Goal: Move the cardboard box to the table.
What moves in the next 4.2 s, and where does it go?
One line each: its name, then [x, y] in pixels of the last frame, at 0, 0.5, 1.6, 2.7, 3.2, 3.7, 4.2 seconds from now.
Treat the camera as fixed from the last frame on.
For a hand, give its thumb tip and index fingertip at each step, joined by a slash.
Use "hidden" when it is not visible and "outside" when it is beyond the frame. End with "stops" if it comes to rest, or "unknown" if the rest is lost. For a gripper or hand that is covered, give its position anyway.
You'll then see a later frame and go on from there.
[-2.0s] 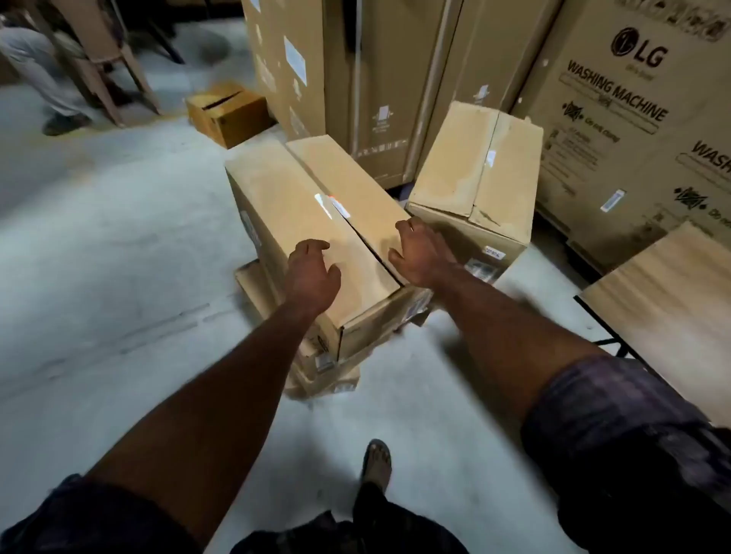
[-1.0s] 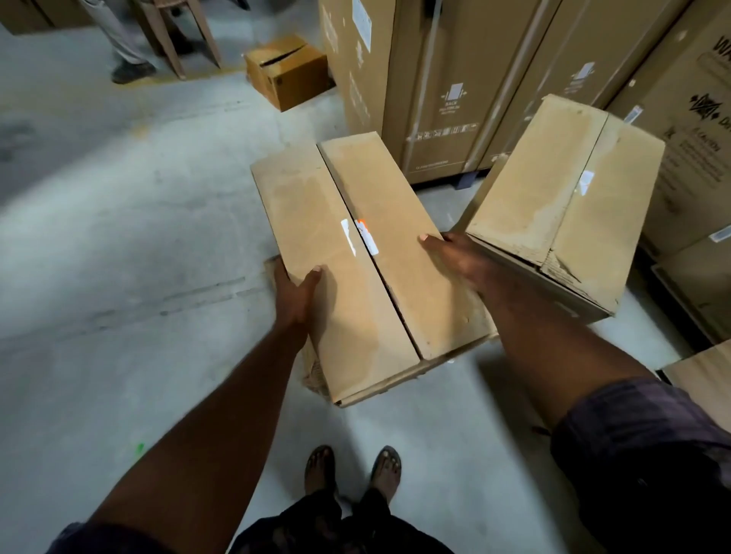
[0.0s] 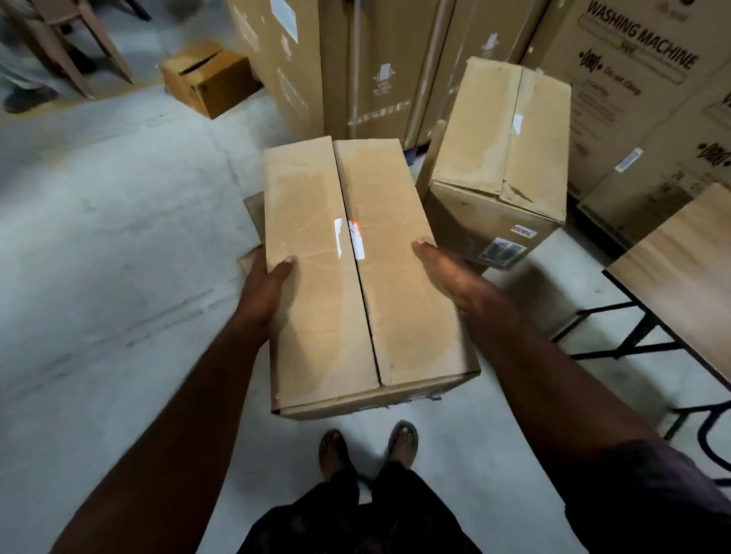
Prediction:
brown cardboard box: [360, 272] [392, 335] outside outside outside outside outside
left hand: [289, 255]/[284, 245] [312, 302]/[314, 284] outside outside outside outside outside
right hand: [414, 234]/[408, 246] [460, 303]/[445, 301] outside outside outside outside outside

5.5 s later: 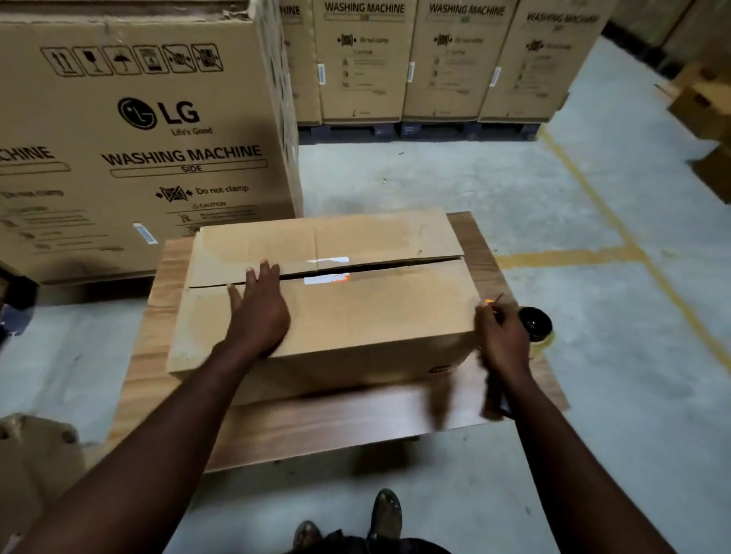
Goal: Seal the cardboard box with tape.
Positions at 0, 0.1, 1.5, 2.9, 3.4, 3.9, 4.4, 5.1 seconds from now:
orange and black tape dispenser: [520, 337] [520, 337] [521, 321] [335, 211] [300, 233] [232, 229] [237, 257] [253, 263]
left hand: [270, 294]/[270, 264] [304, 291]/[297, 263] [323, 292]/[315, 264] [269, 292]/[288, 267] [245, 276]/[251, 271] [146, 284]/[155, 286] [175, 300]/[181, 301] [205, 311]/[214, 319]
right hand: [480, 303]/[480, 313] [505, 322]/[508, 329] [493, 330]/[500, 341] [336, 265]/[341, 273] [309, 268]/[336, 271] [253, 262]/[256, 250] [263, 275]/[274, 262] [277, 279]/[284, 269]

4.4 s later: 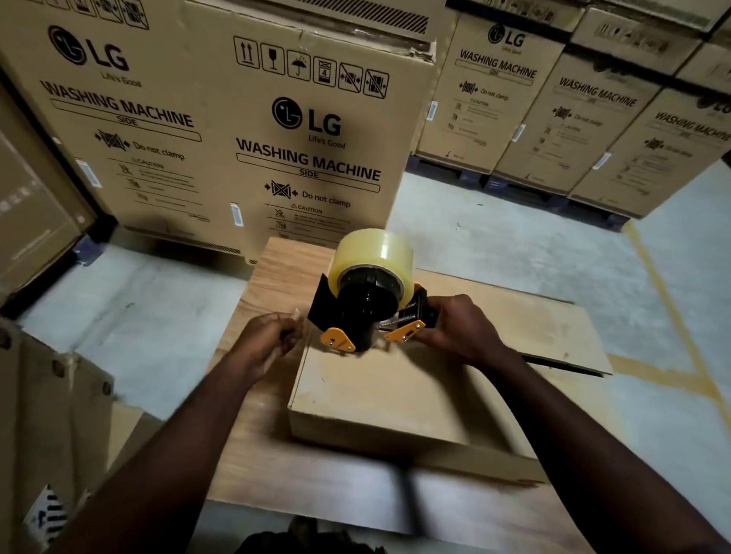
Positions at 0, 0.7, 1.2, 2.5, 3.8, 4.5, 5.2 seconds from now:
brown cardboard box: [445, 375] [445, 375] [456, 375] [466, 374] [475, 384] [467, 370] [461, 369]
orange and black tape dispenser: [368, 295] [377, 305] [375, 306] [376, 306] [461, 327] [553, 342] [654, 361]
left hand: [297, 320]/[304, 324] [316, 338]/[315, 344] [324, 346]/[326, 362] [335, 343]/[330, 336] [401, 351]/[399, 315] [484, 375]/[461, 333] [491, 371]/[456, 333]
right hand: [402, 331]/[413, 318] [410, 336]/[416, 325] [407, 340]/[418, 330] [408, 343]/[409, 335] [491, 357]/[499, 349] [574, 373]/[591, 373] [660, 391]/[655, 396]

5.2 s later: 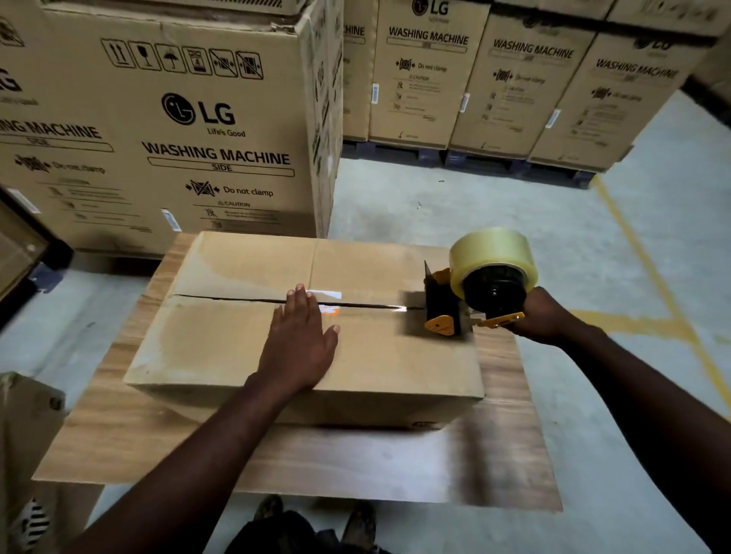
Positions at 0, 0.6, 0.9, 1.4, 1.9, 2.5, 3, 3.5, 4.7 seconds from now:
orange and black tape dispenser: [480, 288] [482, 293] [493, 289] [520, 298] [503, 327] [496, 387] [503, 388] stops
left hand: [334, 322]/[307, 291] [432, 333]/[438, 306] [431, 330]/[430, 294] [431, 330]/[431, 297] [430, 331]/[430, 297] [431, 329]/[431, 295] [431, 330]/[432, 295] [422, 335]/[435, 297] [281, 328]/[296, 296]
right hand: [497, 317]/[498, 324] [491, 322]/[495, 332] [516, 314]/[539, 322] [552, 319]/[557, 329] [530, 369]/[545, 373] [470, 404]/[465, 430] [438, 297]/[452, 305] [403, 310]/[419, 295] [286, 323]/[304, 302]

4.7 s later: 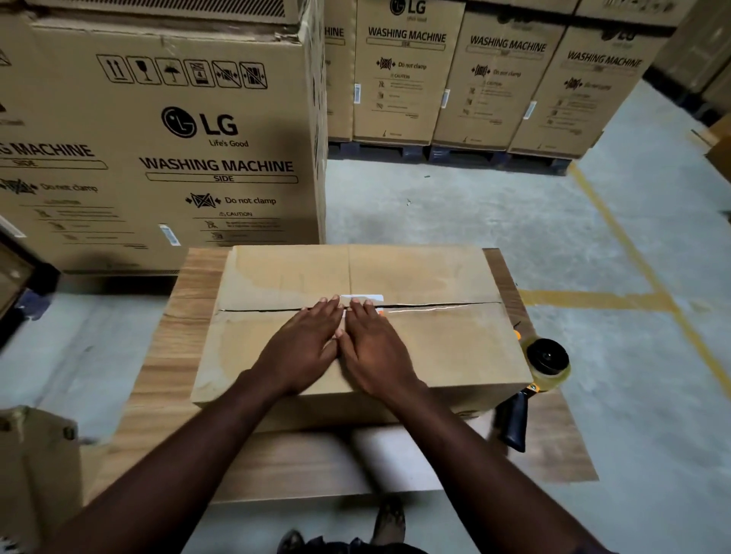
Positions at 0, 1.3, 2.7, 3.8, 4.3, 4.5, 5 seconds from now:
brown cardboard box: [356, 326] [364, 328] [347, 321] [341, 304] [384, 301] stops
left hand: [338, 335]/[342, 303] [240, 325]/[223, 299] [212, 257]/[211, 259] [261, 367]/[251, 359] [302, 371]/[294, 361] [307, 367]/[293, 355] [315, 362]/[303, 345]
right hand: [343, 330]/[350, 307] [233, 345]/[281, 310] [177, 397]/[225, 318] [336, 401]/[342, 334] [400, 414]/[391, 341] [407, 395]/[412, 342] [515, 396]/[512, 407]

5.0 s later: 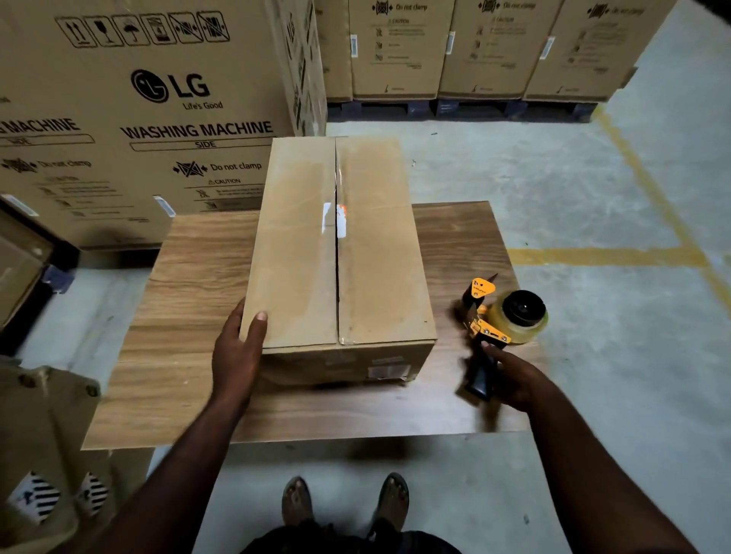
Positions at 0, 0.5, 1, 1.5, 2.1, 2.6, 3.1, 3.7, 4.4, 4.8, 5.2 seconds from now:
orange and black tape dispenser: [500, 323] [513, 300] [444, 240] [343, 304] [305, 308] [308, 301] [312, 311] [308, 314] [411, 317] [408, 313] [469, 307]
left hand: [260, 313]/[252, 298] [282, 321]/[281, 300] [325, 272]/[355, 287] [230, 344]/[271, 359] [226, 350]/[234, 362] [225, 339]/[235, 347] [254, 367]/[261, 375] [238, 324]/[234, 322] [244, 340]/[253, 334] [316, 336]/[335, 332] [317, 338]/[336, 333]
right hand: [479, 347]/[476, 358] [476, 314]/[486, 324] [412, 294]/[415, 274] [338, 346]/[326, 325] [332, 340]/[352, 327] [340, 324]/[354, 309] [346, 329]/[358, 313] [353, 340]/[365, 332] [440, 338]/[447, 337] [432, 345]/[442, 338] [492, 340]/[488, 336]

